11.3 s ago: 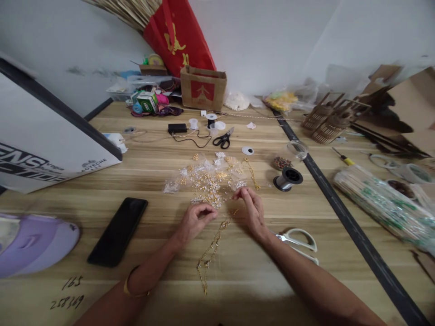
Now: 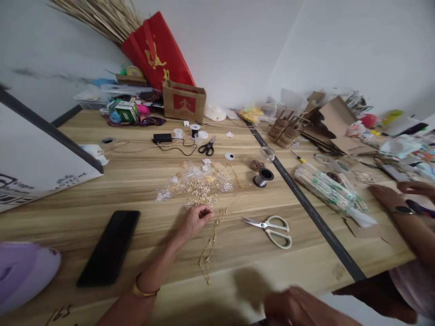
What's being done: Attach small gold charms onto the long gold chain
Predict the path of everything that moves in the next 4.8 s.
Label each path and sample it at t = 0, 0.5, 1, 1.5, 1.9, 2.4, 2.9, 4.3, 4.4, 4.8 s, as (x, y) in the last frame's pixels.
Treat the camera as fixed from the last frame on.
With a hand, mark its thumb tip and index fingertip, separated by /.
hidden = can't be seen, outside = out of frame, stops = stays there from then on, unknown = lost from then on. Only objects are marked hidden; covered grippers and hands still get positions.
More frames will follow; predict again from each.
left hand: (213, 215)/(213, 217) (212, 215)/(213, 219) (213, 213)/(212, 217) (212, 214)/(212, 217) (212, 214)/(212, 217) (212, 215)/(212, 218) (213, 215)/(212, 218) (213, 214)/(213, 217) (213, 214)/(213, 218) (198, 199)/(198, 202)

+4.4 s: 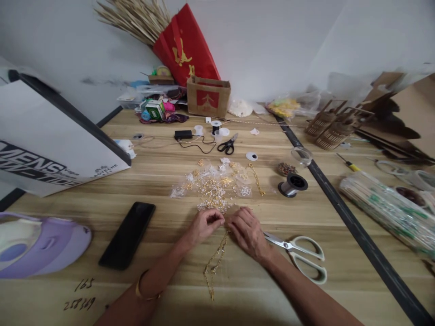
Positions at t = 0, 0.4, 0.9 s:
left hand: (224, 220)/(223, 224) (208, 202)/(208, 204) (194, 196)/(198, 196)

